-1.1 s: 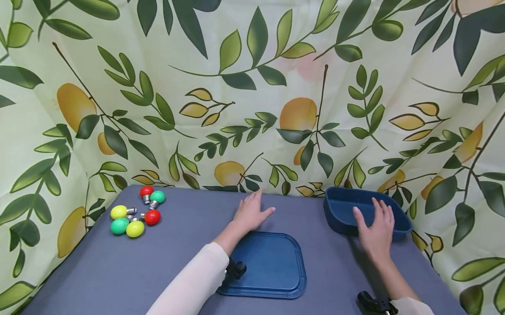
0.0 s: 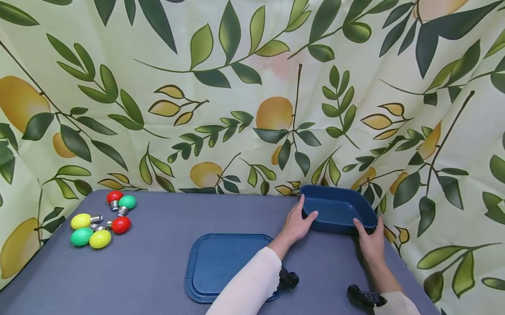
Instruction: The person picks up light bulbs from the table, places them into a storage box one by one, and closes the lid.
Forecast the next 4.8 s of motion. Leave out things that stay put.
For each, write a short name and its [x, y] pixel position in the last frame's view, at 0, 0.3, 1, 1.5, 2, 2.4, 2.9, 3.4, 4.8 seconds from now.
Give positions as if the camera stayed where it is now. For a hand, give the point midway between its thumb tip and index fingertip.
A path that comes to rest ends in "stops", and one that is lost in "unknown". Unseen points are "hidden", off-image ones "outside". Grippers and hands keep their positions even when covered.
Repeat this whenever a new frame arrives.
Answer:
dark blue storage box: [338, 209] [331, 208] [301, 206] [275, 204] [248, 202] [238, 201] [238, 201] [231, 199] [230, 199]
dark blue box lid: [230, 264] [230, 264] [230, 264] [230, 264] [230, 264] [230, 264] [230, 264] [230, 254] [231, 253]
left hand: [312, 203] [303, 203] [273, 200] [244, 198] [217, 198] [206, 202] [208, 213] [202, 208] [197, 198]
right hand: [376, 219] [367, 218] [332, 213] [305, 207] [281, 205] [270, 214] [270, 213] [263, 209] [263, 199]

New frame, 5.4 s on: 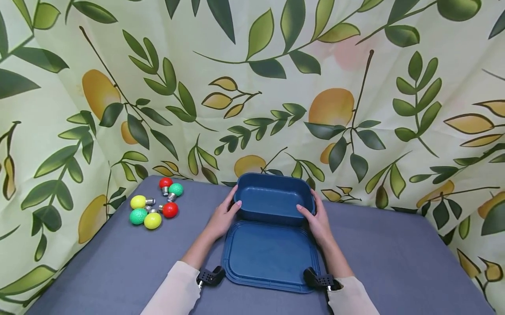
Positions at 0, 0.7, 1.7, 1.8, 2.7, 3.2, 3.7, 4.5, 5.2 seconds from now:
green light bulb: [176, 191] [176, 191] [178, 190] [179, 190] [184, 192] [191, 184] [204, 180] [223, 181] [244, 175]
left hand: [241, 194] [219, 185] [182, 186] [182, 187] [186, 191] [194, 182] [206, 179] [225, 179] [248, 174]

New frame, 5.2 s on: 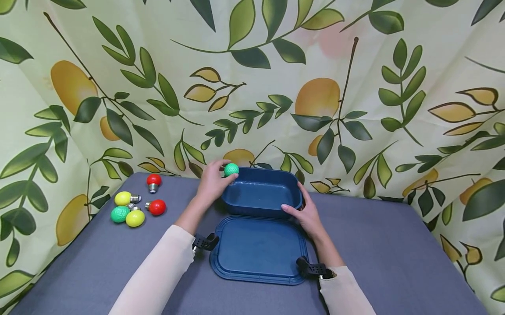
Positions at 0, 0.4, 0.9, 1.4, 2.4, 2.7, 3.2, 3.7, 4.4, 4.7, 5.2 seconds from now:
green light bulb: [231, 171] [236, 175] [239, 181] [239, 184] stops
left hand: [235, 169] [240, 172] [243, 178] [245, 183] [244, 175] [236, 170] [203, 172] [176, 186] [168, 195] [168, 198] [172, 200]

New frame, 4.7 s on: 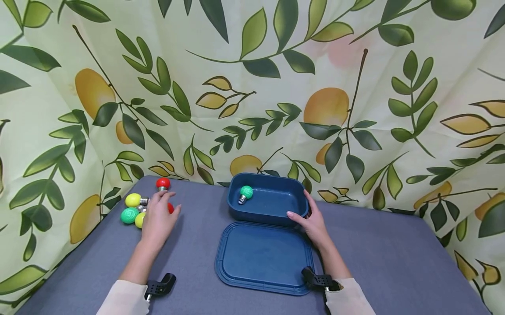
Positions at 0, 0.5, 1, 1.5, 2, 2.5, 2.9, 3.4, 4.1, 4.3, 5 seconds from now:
red light bulb: [170, 207] [173, 208] [186, 211] [189, 212] [189, 211] [189, 211] [188, 211] [188, 212] [189, 210] [190, 209] [211, 199]
left hand: [176, 201] [180, 203] [195, 209] [196, 209] [195, 208] [195, 211] [194, 210] [193, 210] [195, 208] [196, 206] [217, 196]

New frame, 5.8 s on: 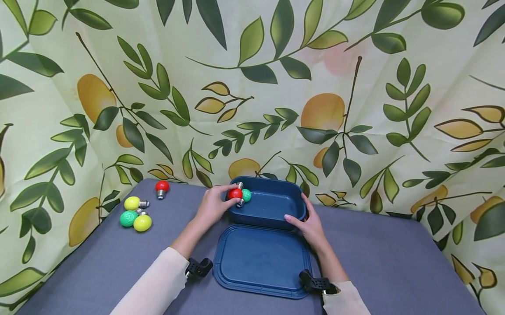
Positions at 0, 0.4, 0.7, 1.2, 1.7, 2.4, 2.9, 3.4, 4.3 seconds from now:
red light bulb: [235, 194] [239, 200] [241, 202] [240, 203] [240, 203] [249, 207] stops
left hand: [240, 194] [244, 199] [246, 202] [246, 203] [246, 203] [239, 196] [210, 205] [170, 204] [148, 213]

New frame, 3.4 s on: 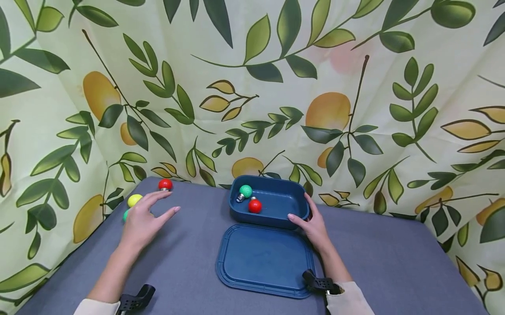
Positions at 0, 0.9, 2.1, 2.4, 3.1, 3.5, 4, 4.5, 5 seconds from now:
yellow light bulb: [146, 220] [147, 219] [158, 219] [165, 219] [169, 221] [170, 221] [169, 219] [174, 213] [198, 202]
left hand: [174, 202] [152, 211] [165, 218] [171, 218] [176, 220] [177, 218] [175, 216] [181, 210] [205, 201]

